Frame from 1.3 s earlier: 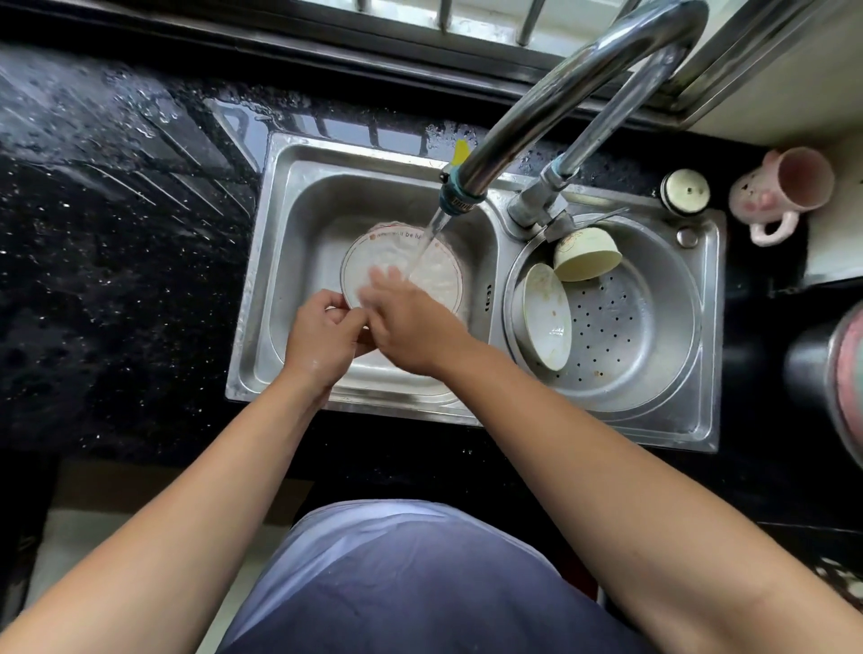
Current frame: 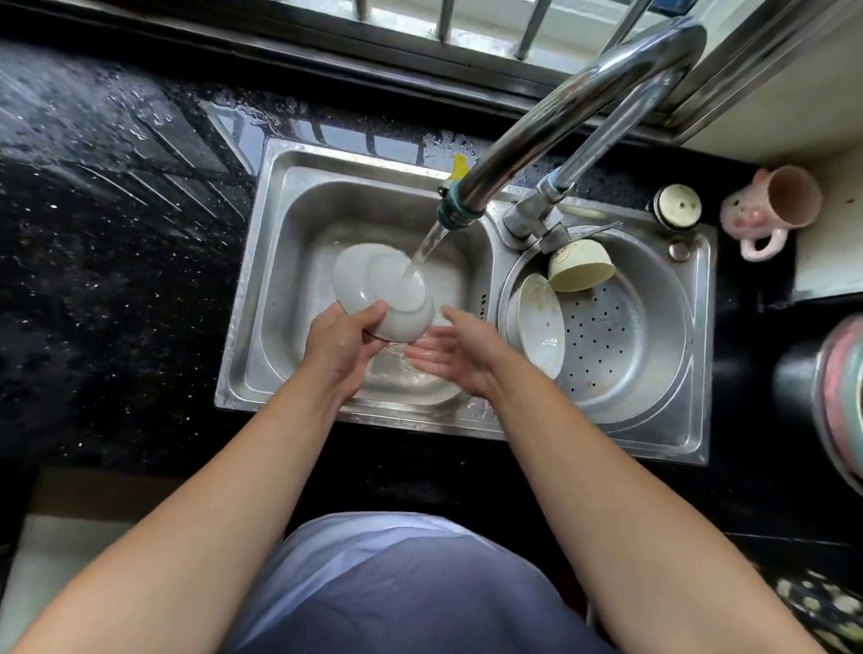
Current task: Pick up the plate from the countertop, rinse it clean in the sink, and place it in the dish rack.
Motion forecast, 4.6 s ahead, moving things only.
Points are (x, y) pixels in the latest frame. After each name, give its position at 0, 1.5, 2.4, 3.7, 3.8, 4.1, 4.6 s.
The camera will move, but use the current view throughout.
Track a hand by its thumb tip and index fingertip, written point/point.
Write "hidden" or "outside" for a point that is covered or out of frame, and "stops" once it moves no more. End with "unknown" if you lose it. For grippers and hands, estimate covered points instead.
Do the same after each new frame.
small white plate with orange bear print: (383, 291) (653, 331) (661, 287) (659, 313) (658, 315) (654, 314) (650, 314)
left hand: (382, 309)/(380, 301) (542, 409)/(576, 378) (549, 414)/(499, 389) (549, 416)/(503, 383) (549, 417)/(504, 382) (548, 417)/(504, 381) (528, 430)/(502, 384)
right hand: (434, 311)/(418, 329) (682, 335)/(671, 346) (684, 284)/(675, 271) (681, 322)/(686, 298) stops

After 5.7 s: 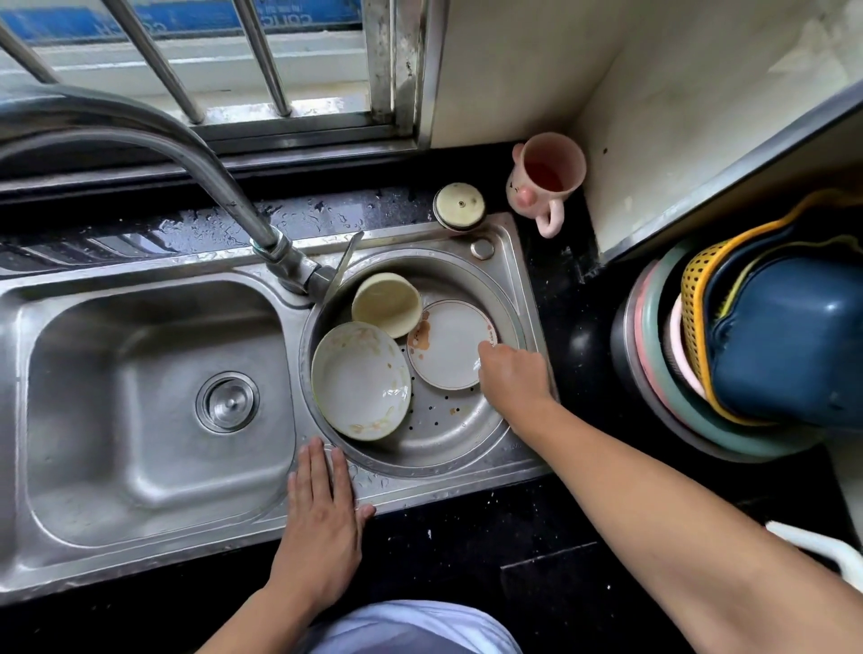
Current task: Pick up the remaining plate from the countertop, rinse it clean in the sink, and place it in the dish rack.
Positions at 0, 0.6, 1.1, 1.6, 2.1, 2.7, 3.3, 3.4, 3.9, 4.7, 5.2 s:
white bear-print plate with lettered rim: hidden outside outside outside outside outside outside outside outside (162, 433) (155, 399)
metal faucet lever: (341, 267) (341, 267) (341, 267) (341, 267) (341, 267) (341, 267) (341, 267) (341, 267) (341, 267) (321, 256) (309, 280)
left hand: (363, 486)/(330, 462) (355, 542)/(333, 481) outside outside outside outside outside outside outside (84, 482)/(95, 463) (97, 454)/(100, 425)
right hand: (501, 365)/(491, 362) (479, 570)/(465, 571) outside outside outside outside outside outside outside (331, 279)/(343, 262) (143, 408)/(144, 388)

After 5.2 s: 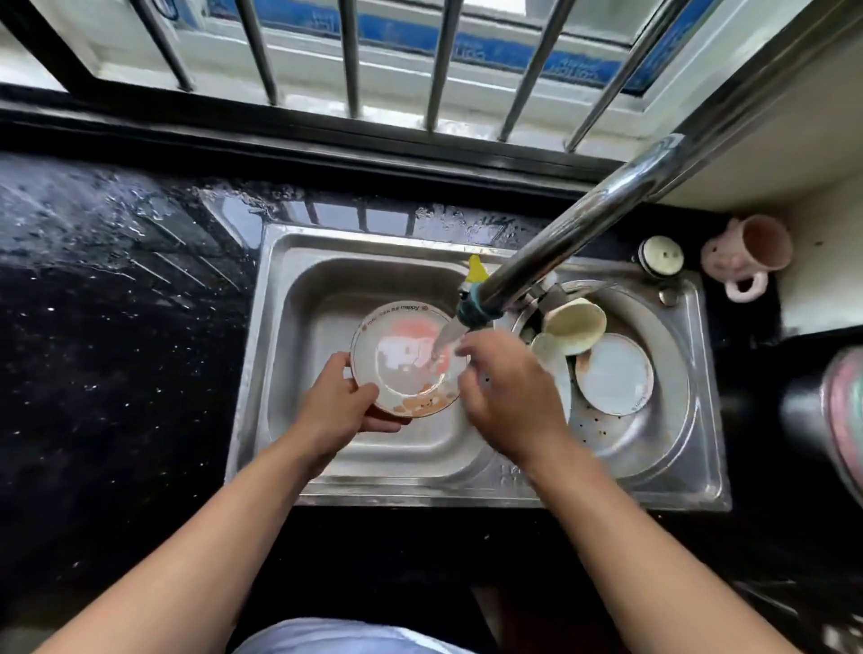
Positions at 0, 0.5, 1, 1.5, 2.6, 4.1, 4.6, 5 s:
white bear-print plate with lettered rim: (410, 359) (408, 353) (405, 363) (405, 372) (402, 376) (370, 366) (391, 389) (405, 382)
left hand: (368, 394)/(371, 369) (365, 400)/(372, 369) (363, 407)/(369, 375) (365, 411)/(367, 380) (360, 416)/(364, 390) (337, 359)/(349, 375) (359, 387)/(377, 379) (402, 396)/(405, 378)
right hand: (475, 366)/(465, 350) (414, 407)/(410, 379) (423, 392)/(405, 381) (445, 383)/(427, 374) (405, 421)/(397, 393) (379, 391)/(382, 396) (416, 393)/(398, 397) (564, 314)/(563, 315)

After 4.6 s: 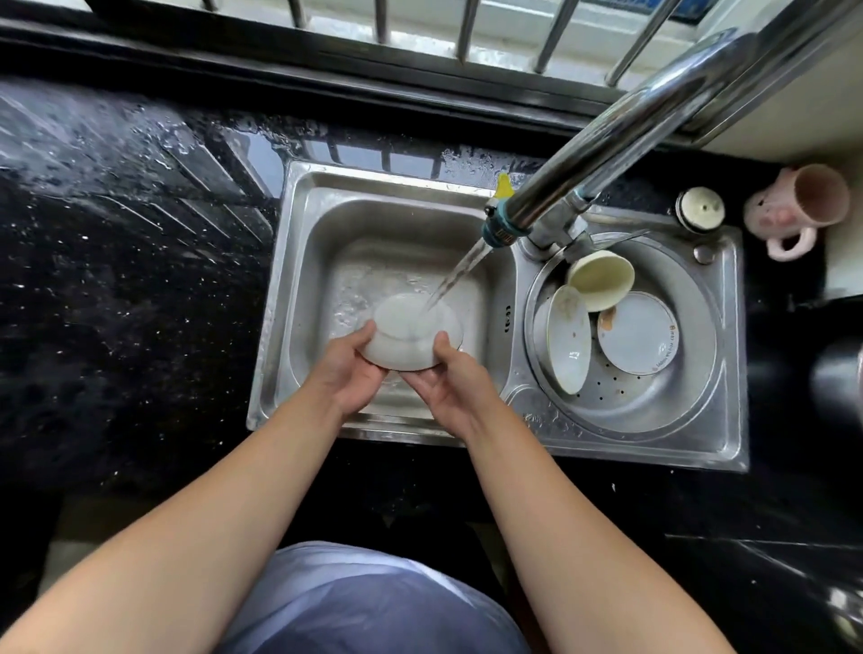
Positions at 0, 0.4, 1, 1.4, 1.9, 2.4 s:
white bear-print plate with lettered rim: (410, 330) (424, 321) (425, 346) (474, 368) (672, 414) (641, 403)
left hand: (378, 328)/(396, 322) (421, 336)/(425, 319) (398, 330)/(408, 323) (430, 358)/(448, 356) (630, 418)/(629, 416) (609, 424)/(607, 421)
right hand: (434, 336)/(417, 339) (592, 260)/(590, 261) (504, 336)/(495, 326) (513, 364)/(500, 369) (718, 421)/(708, 407) (670, 414)/(655, 407)

